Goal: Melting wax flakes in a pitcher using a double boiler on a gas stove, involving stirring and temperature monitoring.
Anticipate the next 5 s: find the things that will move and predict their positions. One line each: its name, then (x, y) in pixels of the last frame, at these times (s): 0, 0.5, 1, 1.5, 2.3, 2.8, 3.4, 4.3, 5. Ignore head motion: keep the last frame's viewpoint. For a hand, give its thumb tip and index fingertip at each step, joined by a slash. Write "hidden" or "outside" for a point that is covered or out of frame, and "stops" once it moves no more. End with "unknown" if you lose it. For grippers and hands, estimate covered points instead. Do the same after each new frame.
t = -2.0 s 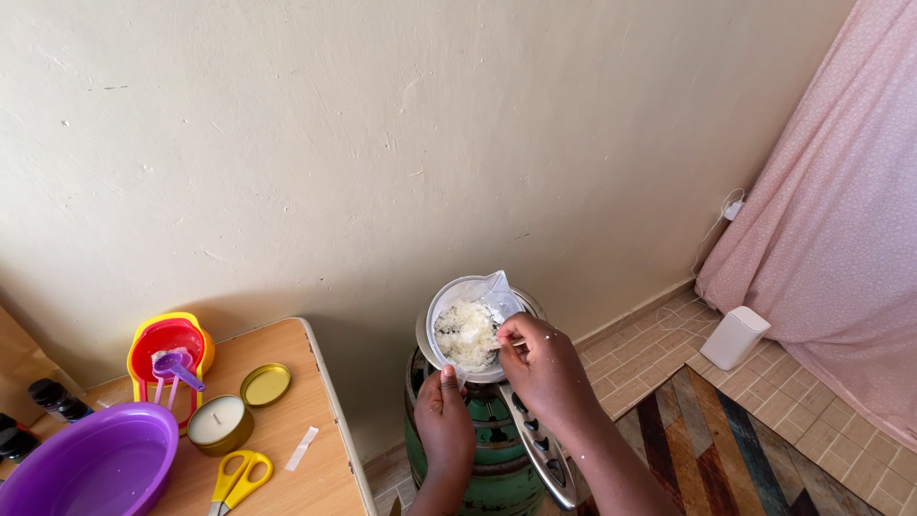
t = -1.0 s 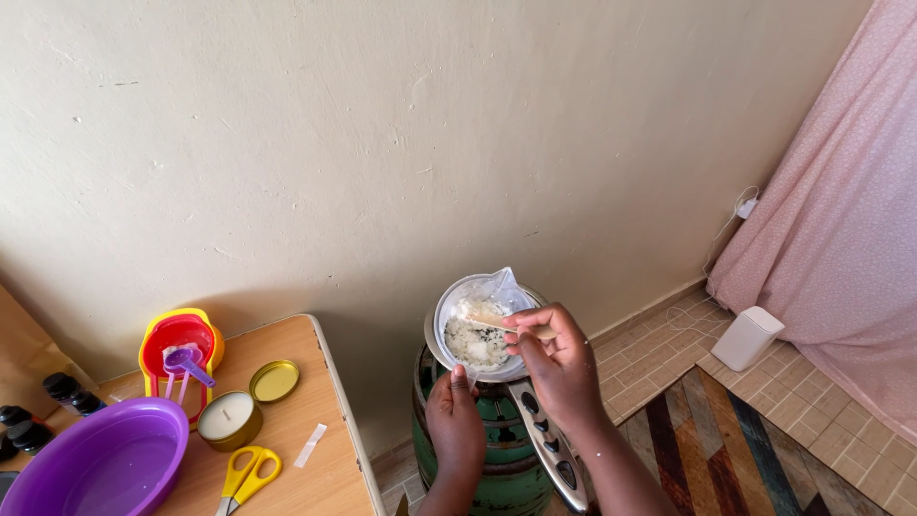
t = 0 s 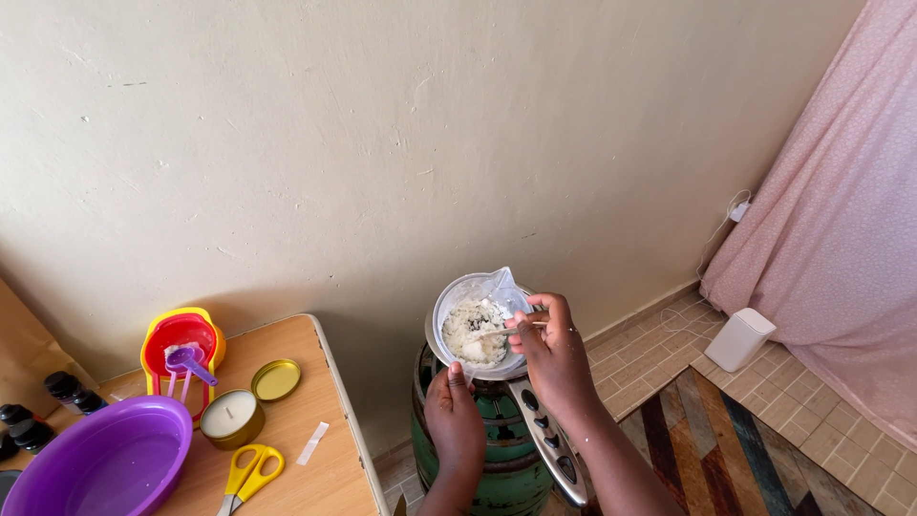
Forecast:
wooden stirring stick: (506, 331) (489, 311) (508, 317) (498, 324) (492, 337) (500, 315) (496, 333) (519, 324) (506, 331)
right hand: (520, 315)/(524, 305) (494, 318)/(498, 292) (519, 313)/(518, 301) (524, 305)/(510, 299) (520, 337)/(495, 321) (522, 304)/(509, 294) (492, 324)/(488, 331) (529, 325)/(520, 316) (521, 336)/(508, 311)

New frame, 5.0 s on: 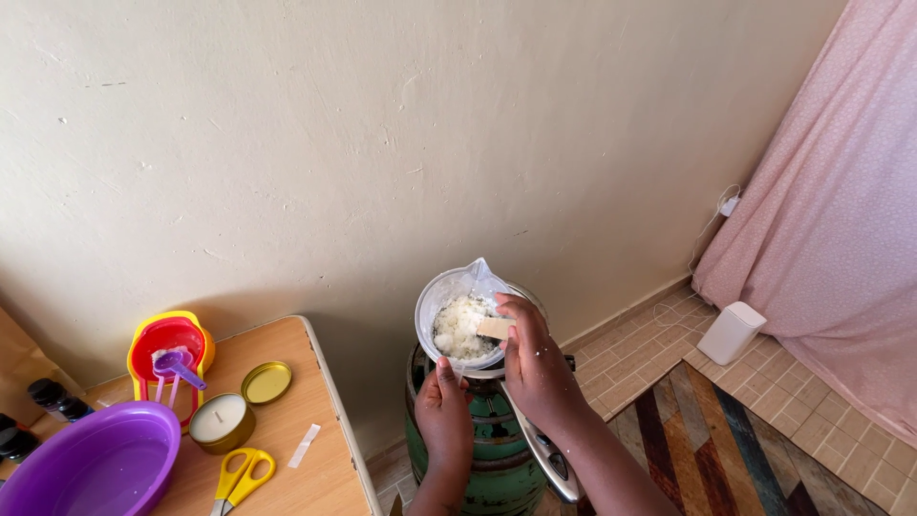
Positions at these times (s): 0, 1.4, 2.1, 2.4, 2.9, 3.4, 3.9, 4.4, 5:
wooden stirring stick: (496, 328) (486, 334) (465, 351) (450, 323) (488, 292) (495, 294) (489, 312) (477, 321) (485, 319)
right hand: (511, 333)/(497, 309) (501, 314)/(482, 327) (472, 344)/(448, 337) (472, 337)/(442, 312) (476, 296)/(485, 297) (485, 294)/(496, 307) (509, 284)/(502, 298) (474, 319)/(470, 323) (503, 325)/(483, 310)

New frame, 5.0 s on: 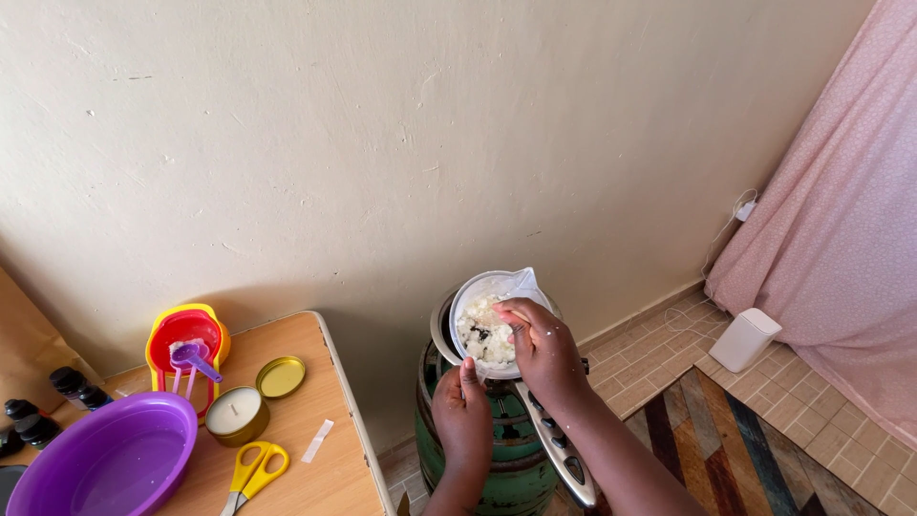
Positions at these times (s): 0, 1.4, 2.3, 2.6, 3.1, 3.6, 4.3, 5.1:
clear plastic pitcher of wax flakes: (497, 321) (480, 314) (490, 320) stops
wooden stirring stick: (503, 318) (519, 315) (524, 310) (518, 309) (512, 331) (511, 341) (523, 303) (524, 336)
right hand: (522, 325)/(501, 309) (526, 311)/(524, 298) (543, 297)/(525, 293) (545, 296)/(519, 298) (534, 310)/(506, 320) (516, 343)/(497, 333) (551, 290)/(536, 295) (521, 345)/(508, 318)

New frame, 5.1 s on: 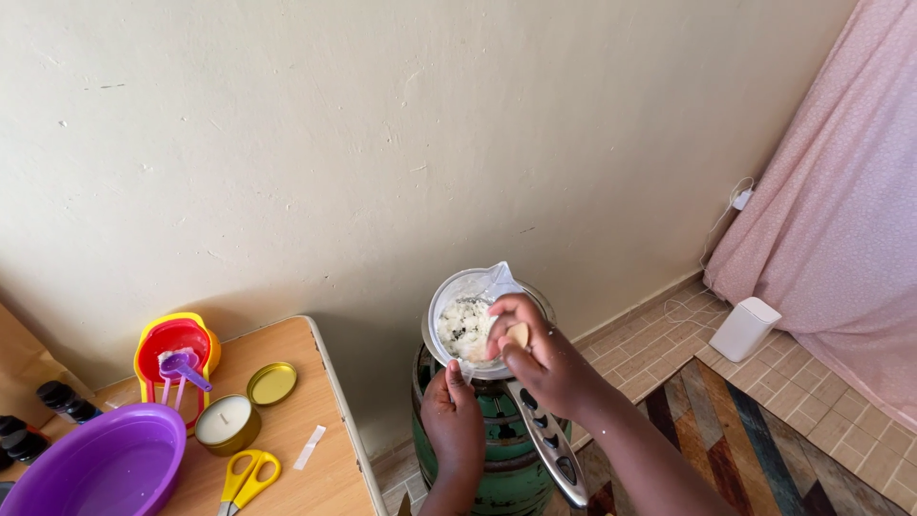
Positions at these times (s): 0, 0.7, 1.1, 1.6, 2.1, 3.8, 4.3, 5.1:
clear plastic pitcher of wax flakes: (477, 320) (479, 316) (487, 321) (485, 321) (477, 319) (463, 315) (455, 311) (475, 317)
wooden stirring stick: (510, 335) (471, 334) (487, 325) (506, 314) (502, 328) (440, 331) stops
left hand: (451, 364)/(474, 390) (460, 362)/(464, 399) (466, 363)/(470, 400) (454, 364)/(470, 396) (451, 365)/(468, 395) (448, 363)/(447, 370) (434, 371)/(429, 365) outside
right hand: (506, 345)/(493, 318) (461, 345)/(466, 341) (467, 297)/(483, 303) (507, 279)/(516, 305) (518, 301)/(507, 294) (614, 492)/(623, 436) unknown

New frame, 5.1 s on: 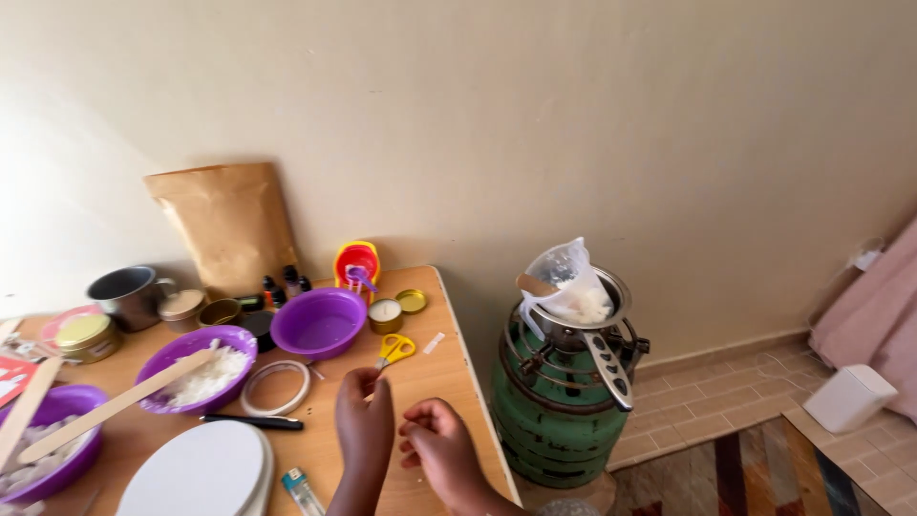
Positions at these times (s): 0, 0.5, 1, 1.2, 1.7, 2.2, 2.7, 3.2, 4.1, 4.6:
black-handled probe thermometer: hidden outside outside (39, 510) (7, 496) outside outside (213, 437) (255, 426) (331, 389)
left hand: (381, 381)/(380, 374) (339, 382)/(337, 371) (367, 425)/(366, 403) (146, 462)/(156, 458) outside (26, 488)/(22, 488) (78, 422)/(82, 421) (229, 397)/(229, 395) (222, 405)/(228, 396) (271, 399)/(277, 390)
right hand: (409, 427)/(410, 418) (347, 392)/(344, 396) (390, 366)/(351, 374) (364, 378)/(334, 400) (349, 391)/(333, 409) (350, 393)/(336, 408) (341, 404)/(320, 414) (339, 410)/(331, 405) (355, 405)/(352, 390) (393, 366)/(381, 381)

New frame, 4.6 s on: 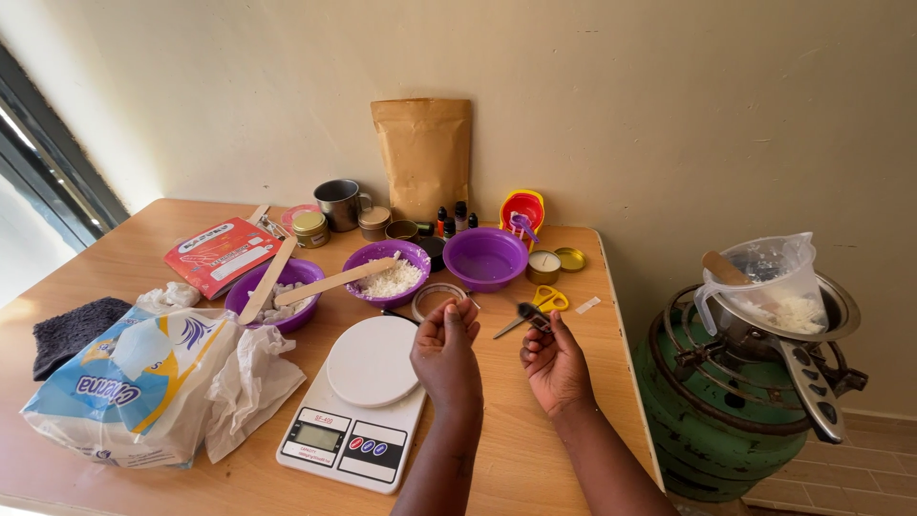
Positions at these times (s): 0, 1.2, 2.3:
black-handled probe thermometer: (521, 310) (868, 394) (792, 341)
left hand: (452, 308)/(456, 302) (711, 367)/(720, 390) (767, 360)/(790, 370)
right hand: (555, 309)/(540, 320) outside (756, 390)/(739, 384)

